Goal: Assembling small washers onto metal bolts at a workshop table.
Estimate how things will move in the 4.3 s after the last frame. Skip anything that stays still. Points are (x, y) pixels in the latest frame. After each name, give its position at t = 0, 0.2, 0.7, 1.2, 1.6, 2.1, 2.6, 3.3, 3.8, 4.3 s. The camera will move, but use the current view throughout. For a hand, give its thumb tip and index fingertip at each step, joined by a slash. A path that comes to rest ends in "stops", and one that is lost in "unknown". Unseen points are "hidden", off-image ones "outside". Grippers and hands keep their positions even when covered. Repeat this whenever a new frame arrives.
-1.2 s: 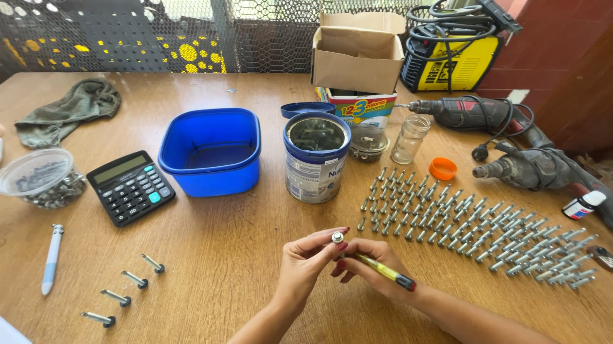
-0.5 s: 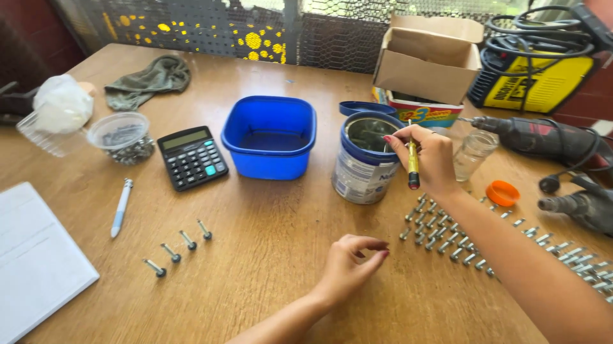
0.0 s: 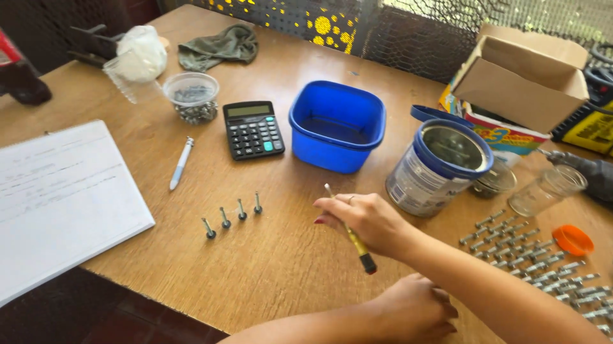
yellow screwdriver with black cap: (356, 241) (314, 233) (296, 217) (499, 315) (472, 334) (506, 334) (501, 339) (560, 342) (537, 313) (538, 322)
metal bolt with black washer: (258, 203) (258, 203) (272, 203) (451, 242) (439, 256) (429, 278) stops
left hand: (452, 331)/(450, 321) (452, 324)/(447, 315) (445, 316)/(449, 306) (436, 245)/(448, 247) (437, 251)/(446, 252) (448, 274)/(445, 275) (446, 280)/(450, 283) (447, 274)/(451, 282) (444, 273)/(452, 276) (442, 270)/(450, 283)
right hand: (318, 223)/(318, 203) (280, 219)/(277, 196) (271, 202)/(282, 198) (463, 270)/(476, 259) (450, 291)/(456, 282) (476, 283)/(476, 263) (468, 291)/(466, 276) (505, 285)/(484, 283) (473, 283)/(465, 269) (471, 290)/(477, 283)

